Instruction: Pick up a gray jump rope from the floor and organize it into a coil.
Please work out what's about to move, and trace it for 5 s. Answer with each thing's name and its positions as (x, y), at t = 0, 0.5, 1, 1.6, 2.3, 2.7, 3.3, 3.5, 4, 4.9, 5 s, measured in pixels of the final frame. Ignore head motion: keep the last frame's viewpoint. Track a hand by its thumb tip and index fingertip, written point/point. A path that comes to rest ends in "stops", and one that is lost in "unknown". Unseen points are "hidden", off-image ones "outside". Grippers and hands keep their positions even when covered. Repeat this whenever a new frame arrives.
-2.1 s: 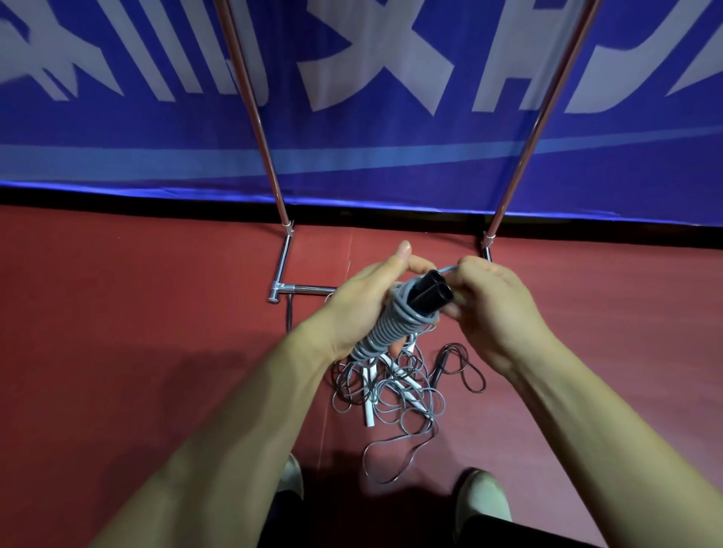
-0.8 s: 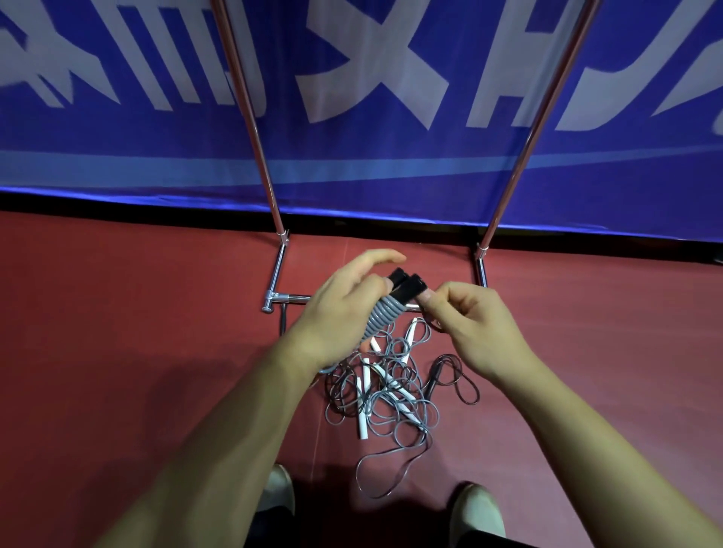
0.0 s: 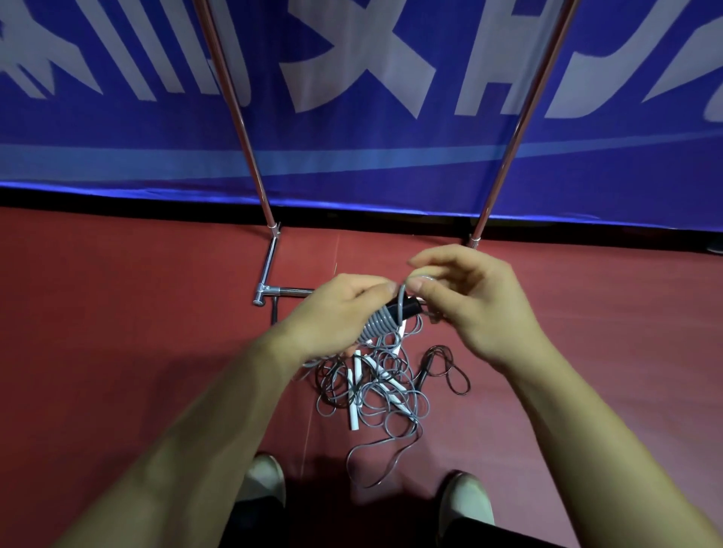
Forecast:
gray jump rope with black handles: (378, 322) (385, 310) (384, 287) (384, 278) (365, 260) (370, 263) (374, 257) (383, 255) (403, 270) (410, 280) (409, 282)
left hand: (392, 284)/(399, 312) (405, 276)/(415, 294) (380, 261)/(391, 279) (369, 258)/(392, 247) (349, 241)/(365, 233) (357, 233)/(372, 235) (352, 222)/(380, 228) (356, 223)/(381, 219) (388, 229)/(401, 223) (394, 248)/(411, 244) (395, 248)/(411, 242)
right hand: (408, 285)/(410, 268) (399, 270)/(407, 258) (406, 260)/(394, 263) (402, 271)/(402, 267) (382, 263)/(380, 272) (375, 266)/(377, 252) (377, 251)/(372, 233) (377, 246)/(349, 228) (418, 251)/(382, 235) (409, 272)/(386, 255) (408, 272)/(383, 253)

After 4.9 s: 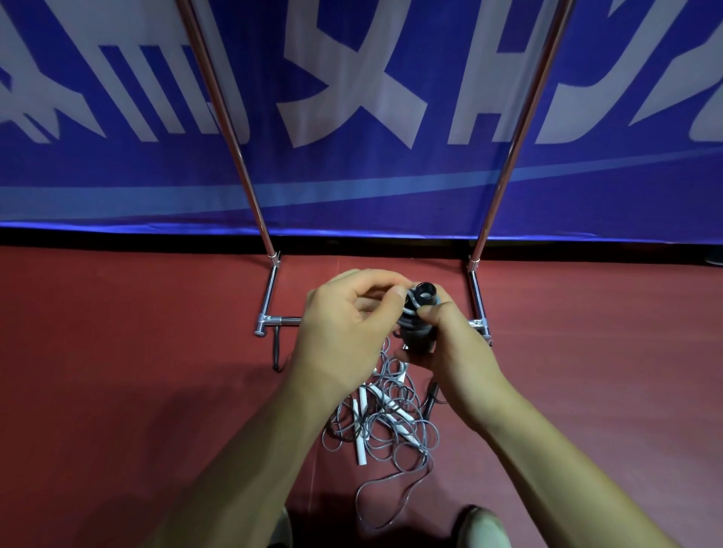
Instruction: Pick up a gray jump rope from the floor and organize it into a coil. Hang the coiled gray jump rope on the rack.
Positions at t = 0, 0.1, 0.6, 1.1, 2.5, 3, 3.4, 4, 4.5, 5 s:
gray jump rope with black handles: (416, 320) (414, 321) (410, 315) (421, 323) (411, 325) (397, 326) (413, 320) (387, 300) (392, 276) outside
left hand: (397, 286)/(415, 284) (399, 286)/(415, 282) (394, 295)/(398, 264) (397, 292)/(409, 280) (401, 292)/(417, 289) (388, 288)/(404, 282) (393, 291)/(408, 280) (383, 310)/(396, 321) (382, 314)/(401, 290) outside
right hand: (414, 311)/(390, 295) (413, 311)/(387, 293) (410, 295)/(384, 284) (420, 312)/(397, 300) (409, 300)/(391, 303) (406, 299)/(371, 301) (413, 297)/(392, 294) (408, 327)/(381, 307) (393, 287)/(407, 256) outside

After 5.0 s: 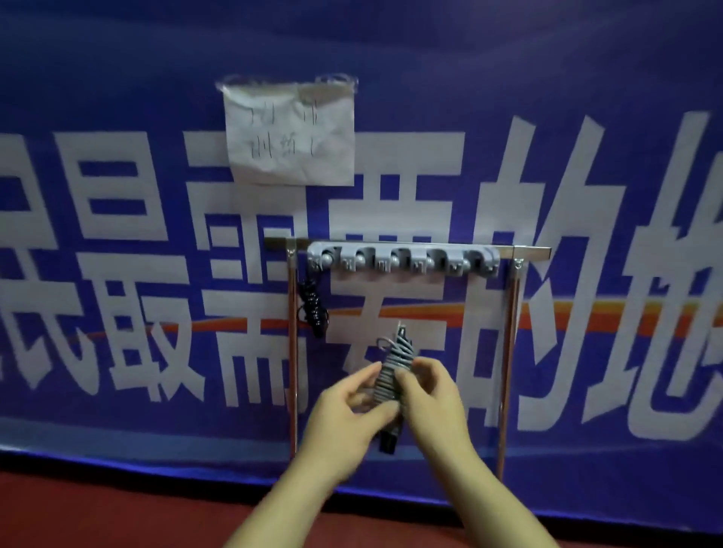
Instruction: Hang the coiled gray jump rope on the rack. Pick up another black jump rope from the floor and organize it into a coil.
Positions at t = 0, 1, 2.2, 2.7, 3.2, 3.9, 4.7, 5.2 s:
gray jump rope with black handles: (392, 382) (346, 289) hidden hidden hidden hidden hidden hidden
left hand: (390, 412)/(382, 368) (347, 295)/(341, 276) outside outside outside outside outside outside
right hand: (397, 370)/(401, 363) (339, 276)/(354, 258) outside outside outside outside outside outside/(424, 547)

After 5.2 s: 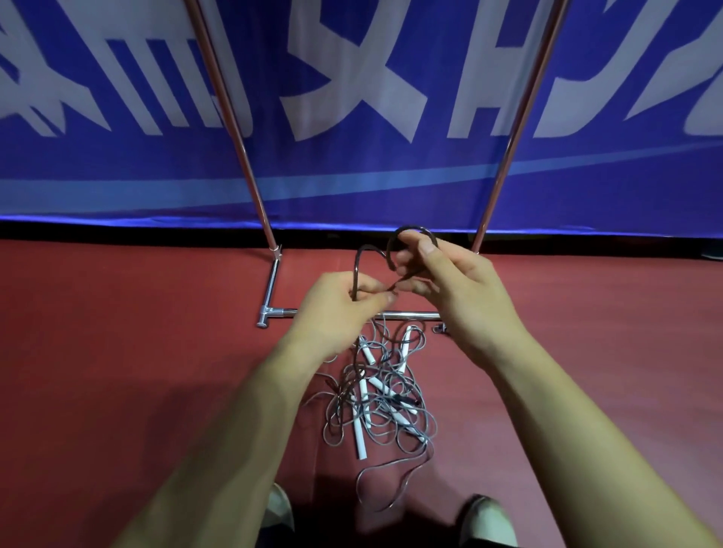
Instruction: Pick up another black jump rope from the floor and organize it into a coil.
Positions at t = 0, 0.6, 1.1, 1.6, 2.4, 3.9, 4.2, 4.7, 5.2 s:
black jump rope: (382, 294) (369, 294) (372, 304) (358, 304) (378, 308) (396, 298) (404, 300) (378, 293) (385, 312)
left hand: (396, 295)/(390, 296) (368, 252)/(367, 263) (369, 274)/(367, 289) (372, 255)/(376, 275) (382, 269)/(391, 292) (402, 310)/(391, 277) (405, 315)/(400, 278) (389, 280)/(370, 243) (350, 261)/(350, 251)
right hand: (418, 245)/(399, 232) (377, 321)/(380, 325) (399, 267)/(392, 270) (414, 282)/(415, 277) (433, 276)/(445, 249) (464, 209)/(459, 225) (480, 203)/(472, 216) (368, 325)/(374, 287) (397, 303)/(407, 301)

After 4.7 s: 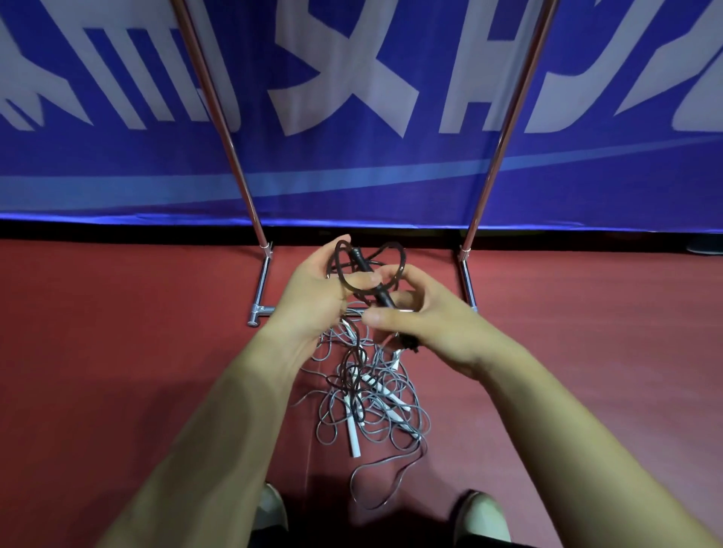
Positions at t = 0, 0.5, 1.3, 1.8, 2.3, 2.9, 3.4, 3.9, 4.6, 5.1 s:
black jump rope: (369, 292) (378, 311) (409, 294) (394, 314) (387, 311) (402, 302) (403, 297) (371, 298) (400, 280) (401, 270)
left hand: (380, 277)/(362, 240) (341, 258)/(341, 248) (411, 312)/(405, 322) (373, 259)/(382, 285) (355, 261)/(379, 248) (387, 346)/(369, 348) (386, 321)/(371, 347) (359, 239)/(375, 260) (364, 327)/(379, 316) (363, 307)/(375, 330)
right hand: (359, 324)/(366, 286) (390, 301)/(399, 299) (433, 220)/(426, 254) (413, 287)/(401, 284) (371, 290)/(388, 299) (424, 236)/(447, 261) (444, 225)/(436, 230) (365, 313)/(359, 302) (422, 235)/(437, 240) (456, 206)/(440, 211)

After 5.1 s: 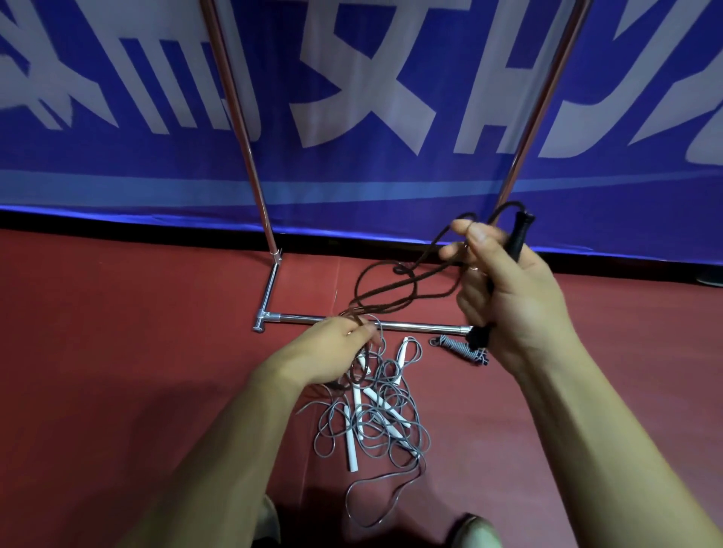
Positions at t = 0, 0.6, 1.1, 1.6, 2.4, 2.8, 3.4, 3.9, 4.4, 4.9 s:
black jump rope: (412, 288) (375, 302) (387, 318) (386, 331) (429, 304) (432, 336) (427, 338) (401, 332) (414, 332) (410, 352)
left hand: (372, 322)/(383, 345) (361, 253)/(383, 280) (332, 250)/(352, 273) (374, 268)/(399, 287) (306, 299)/(318, 316) (340, 291)/(347, 305) (328, 354)/(309, 367) (353, 263)/(349, 282) (285, 242)/(296, 228) (318, 260)/(330, 241)
right hand: (472, 230)/(456, 233) (389, 300)/(390, 293) (432, 348)/(448, 362) (403, 295)/(394, 299) (538, 245)/(542, 267) (462, 274)/(464, 293) (469, 263)/(465, 278) (505, 239)/(481, 253) (554, 255)/(576, 232) (464, 306)/(441, 255)

